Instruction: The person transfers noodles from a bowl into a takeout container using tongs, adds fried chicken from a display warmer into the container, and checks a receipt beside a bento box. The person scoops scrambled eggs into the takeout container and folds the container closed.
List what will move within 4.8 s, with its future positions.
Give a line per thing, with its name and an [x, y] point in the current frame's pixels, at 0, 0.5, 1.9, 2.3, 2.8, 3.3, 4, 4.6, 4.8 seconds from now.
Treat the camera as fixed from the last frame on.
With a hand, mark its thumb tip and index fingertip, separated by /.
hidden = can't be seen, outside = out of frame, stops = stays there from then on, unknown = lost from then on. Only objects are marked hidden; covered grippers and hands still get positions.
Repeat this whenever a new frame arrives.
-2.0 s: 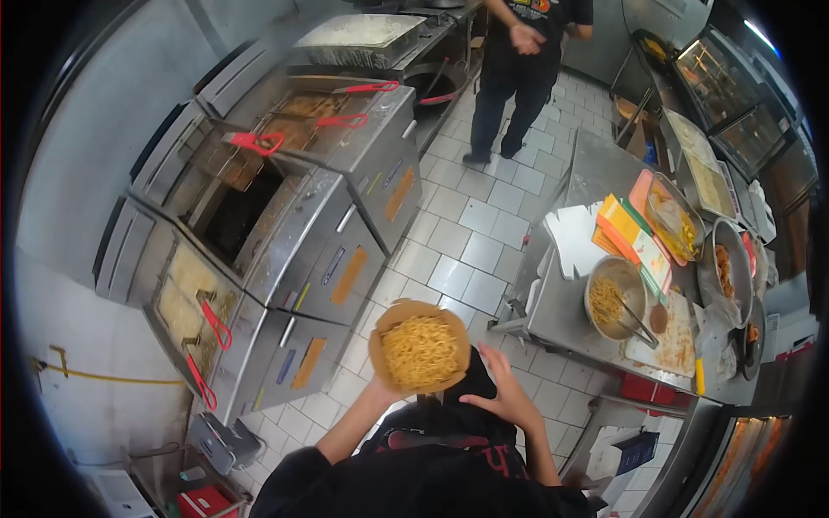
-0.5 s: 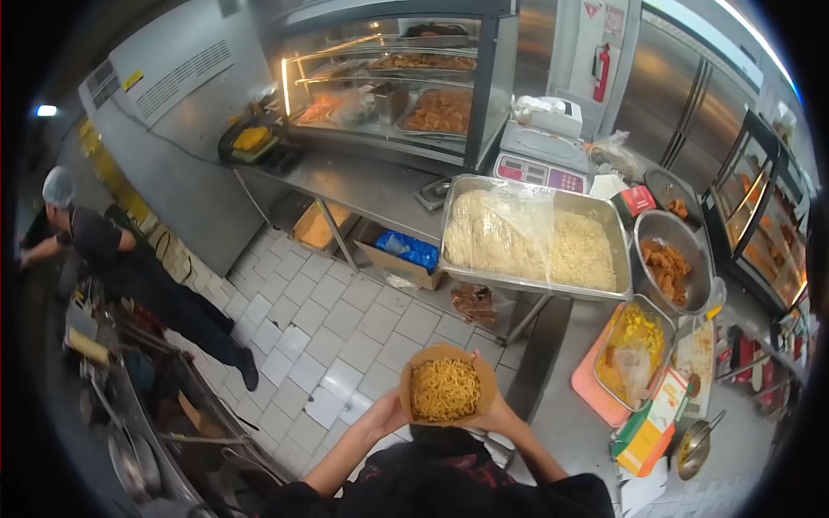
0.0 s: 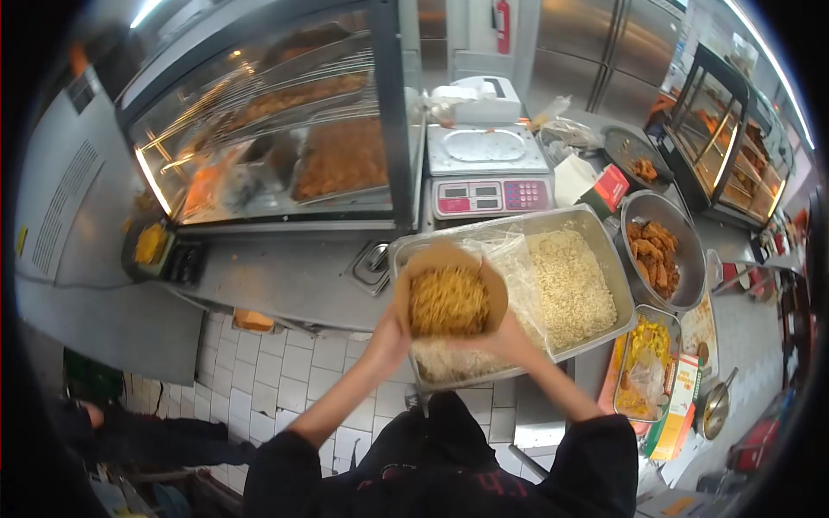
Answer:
brown paper takeout container of noodles: [449, 298] [493, 139] [499, 138] stops
metal tongs: [719, 394] [719, 394] [719, 394] [719, 394] [716, 409] [712, 424] [735, 428] [750, 384] [738, 340]
left hand: [404, 298]/[418, 286] [469, 134]/[477, 137] [386, 378]/[387, 387] [411, 382]/[408, 391] [417, 401]/[417, 410] [396, 448]/[395, 457] [528, 201]/[544, 192] [540, 201]/[547, 189] [495, 189]/[496, 182]
right hand: [451, 348]/[484, 263] [493, 164]/[507, 127] [533, 438]/[519, 444] [649, 434]/[638, 433] [728, 391]/[736, 383] [724, 434]/[726, 438] [725, 450]/[715, 458] [738, 409]/[733, 415] [732, 374]/[728, 377]

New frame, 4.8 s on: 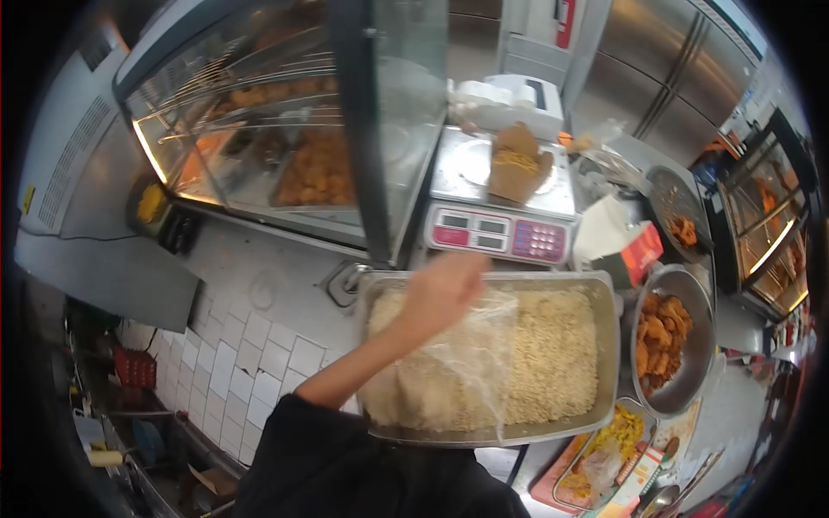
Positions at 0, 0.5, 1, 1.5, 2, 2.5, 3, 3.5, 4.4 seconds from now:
metal tongs: [700, 475] [630, 447] [517, 495] [451, 411] [298, 219] [293, 205] [249, 142] [278, 104] [273, 99]
sliding glass door of the display warmer: [291, 136] [291, 136] [277, 127] [264, 132] [182, 131] stops
fried chicken pieces: hidden hidden hidden hidden hidden hidden [287, 90] [287, 90] [271, 96]
left hand: [479, 271]/[481, 263] [340, 190]/[329, 179] [203, 174]/[195, 175] [205, 167]/[193, 173] [168, 165]/[160, 170] [244, 118]/[267, 114] [238, 126]/[259, 111] [211, 187]/[243, 173] [260, 283]/[277, 280]
right hand: [678, 503]/[675, 500] [611, 483]/[591, 489] [493, 503]/[490, 496] [457, 438]/[452, 432] [303, 269]/[326, 257] [294, 253]/[320, 245] [254, 175]/[280, 169] [281, 114]/[300, 110] [286, 114]/[300, 134]

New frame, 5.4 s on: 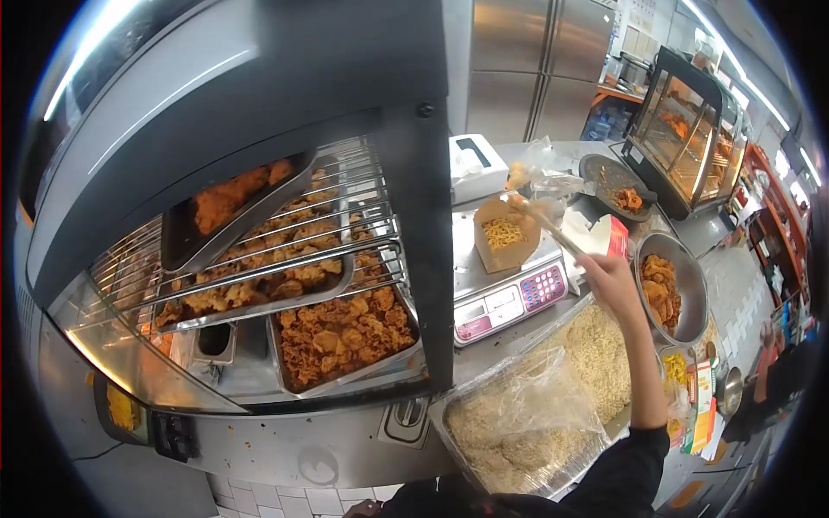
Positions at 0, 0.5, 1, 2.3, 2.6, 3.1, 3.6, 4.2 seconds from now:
metal tongs: [554, 231] [532, 221] [498, 304] hidden hidden hidden [451, 255] [451, 255]
sliding glass door of the display warmer: [149, 343] [149, 343] [149, 343] [137, 346] [145, 342] [175, 321] [256, 314] [268, 320]
fried chicken pieces: [516, 202] [488, 231] [488, 231] hidden hidden hidden [489, 232] [486, 237]
left hand: [379, 503]/[383, 502] [371, 502]/[377, 503] outside [130, 374]/[125, 373] [115, 377]/[107, 367] [134, 383]/[125, 374] [171, 400]/[160, 377] [220, 408]/[186, 387]
right hand: [583, 258]/[577, 271] [553, 233]/[560, 233] [517, 322]/[529, 319] [461, 285]/[462, 273] [493, 311]/[492, 288] [574, 238]/[572, 237] [516, 267]/[519, 229] [509, 277]/[507, 227]

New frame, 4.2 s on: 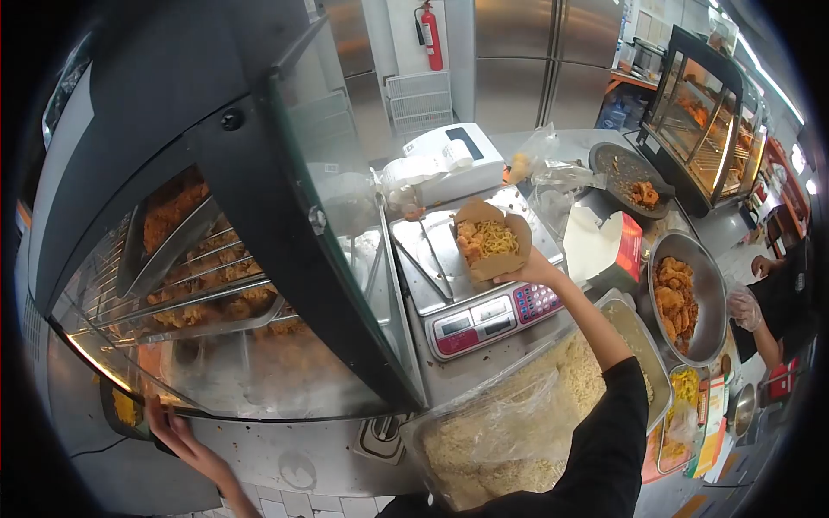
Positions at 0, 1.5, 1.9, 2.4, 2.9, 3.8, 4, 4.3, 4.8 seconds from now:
brown paper takeout container of noodles: [492, 242] outside hidden hidden hidden [790, 284] [785, 262] [772, 235] [758, 209]
fried chicken pieces: [470, 241] outside hidden hidden hidden [788, 283] [784, 263] [771, 236] [755, 209]
left hand: [175, 419]/[147, 398] outside unknown

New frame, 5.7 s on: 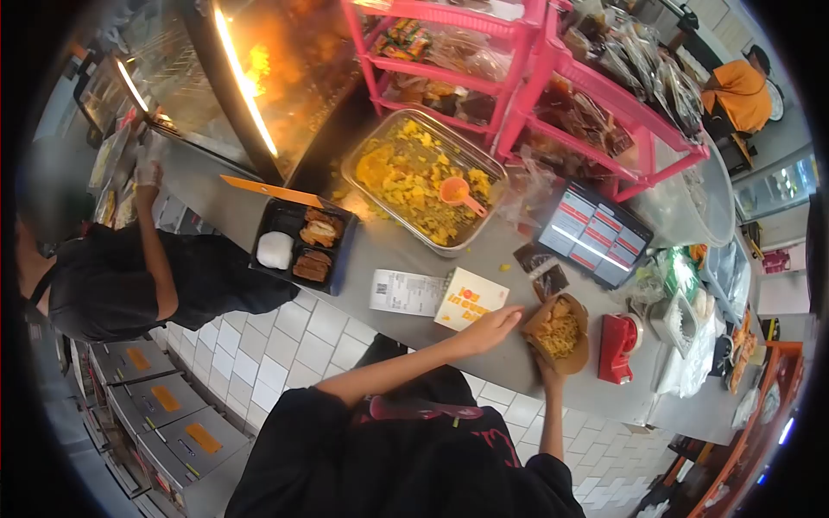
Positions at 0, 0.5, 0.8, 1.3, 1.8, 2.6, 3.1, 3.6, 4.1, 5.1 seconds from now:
brown paper takeout container of noodles: [558, 333] [554, 339] [388, 298] [206, 217] [237, 216] [296, 241] stops
fried chicken pieces: [557, 312] [540, 320] [364, 284] [200, 214] [231, 211] [287, 232] stops
printed paper receipt: [405, 293] [405, 293] [405, 293] [405, 293] [396, 287] [443, 310] [478, 325] [486, 355] [477, 356] [488, 293]
small white box with orange lettering: [471, 302] [471, 302] [471, 302] [471, 302] [471, 302] [473, 306] [534, 316] [542, 306] stops
left hand: [519, 314]/[521, 308] [530, 317]/[538, 297] [343, 283]/[356, 259] [197, 210]/[213, 205] [227, 210]/[243, 203] [138, 116]/[143, 110] [440, 350]/[449, 330] [481, 349]/[476, 344] [458, 357]/[457, 349] [463, 346]/[470, 301]
right hand: [532, 353]/[555, 336] [532, 352]/[570, 327] [397, 328]/[427, 269] [222, 245]/[231, 195] [367, 298]/[375, 285] [453, 324]/[475, 316] [523, 339]/[551, 314] [498, 352]/[495, 355] [531, 344]/[512, 346] [491, 357]/[501, 346]

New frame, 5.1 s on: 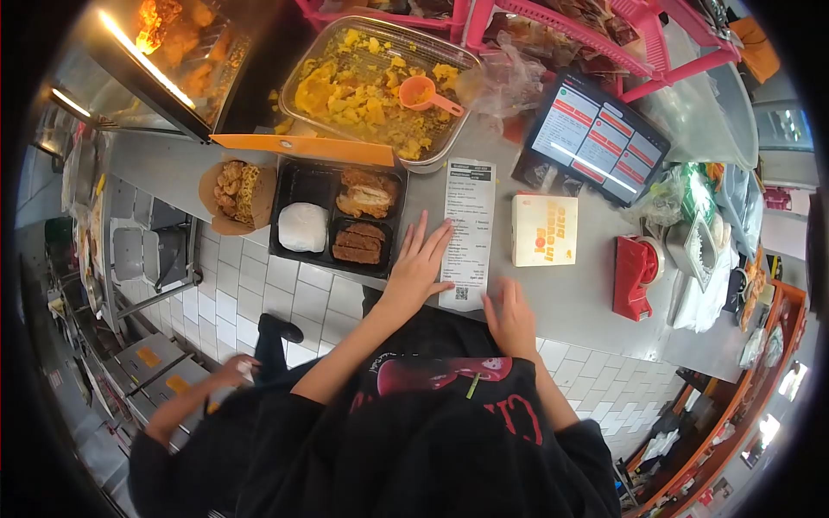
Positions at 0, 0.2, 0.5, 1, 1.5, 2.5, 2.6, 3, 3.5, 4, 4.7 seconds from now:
small clear bag of greens: hidden hidden hidden hidden hidden [398, 278] [377, 280] [323, 289] [288, 277] [276, 278] [248, 280]
small sauce sachet: hidden hidden hidden hidden hidden hidden hidden hidden outside hidden [255, 188]
left hand: [451, 286]/[451, 231] [456, 281]/[453, 226] [456, 282]/[452, 234] [370, 348]/[382, 334] [363, 337]/[365, 332] [372, 240]/[385, 216] [352, 246]/[362, 226] [294, 262]/[311, 251] [266, 263]/[281, 242] [258, 274]/[268, 255] [241, 287]/[240, 269]
right hand: [485, 298]/[498, 283] [500, 355]/[509, 340] [493, 329]/[504, 322] [740, 110]/[740, 112] [700, 129]/[695, 124] [387, 233]/[370, 212] [346, 48]/[349, 42] outside outside unknown

